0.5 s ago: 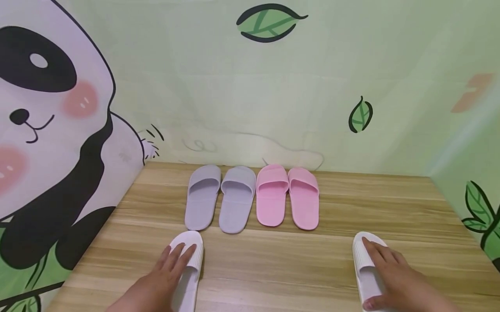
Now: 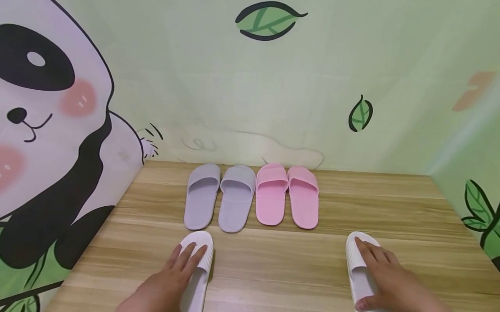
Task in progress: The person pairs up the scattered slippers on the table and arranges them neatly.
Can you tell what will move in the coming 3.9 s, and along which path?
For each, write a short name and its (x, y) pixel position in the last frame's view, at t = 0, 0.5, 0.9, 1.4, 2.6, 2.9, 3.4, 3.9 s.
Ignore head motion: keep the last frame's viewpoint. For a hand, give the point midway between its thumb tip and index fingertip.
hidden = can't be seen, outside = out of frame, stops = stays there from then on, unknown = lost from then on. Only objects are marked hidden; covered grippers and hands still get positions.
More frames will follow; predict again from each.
white slipper: (192, 276) (203, 277) (212, 276) (220, 276) (244, 274) (250, 274) (259, 273) (264, 272)
white slipper: (367, 275) (360, 275) (356, 275) (349, 275) (331, 275) (326, 274) (318, 274) (312, 273)
left hand: (205, 272) (215, 273) (220, 274) (227, 274) (248, 272) (254, 270) (263, 269) (269, 269)
right hand: (344, 262) (338, 263) (333, 263) (327, 263) (310, 264) (306, 264) (300, 264) (295, 263)

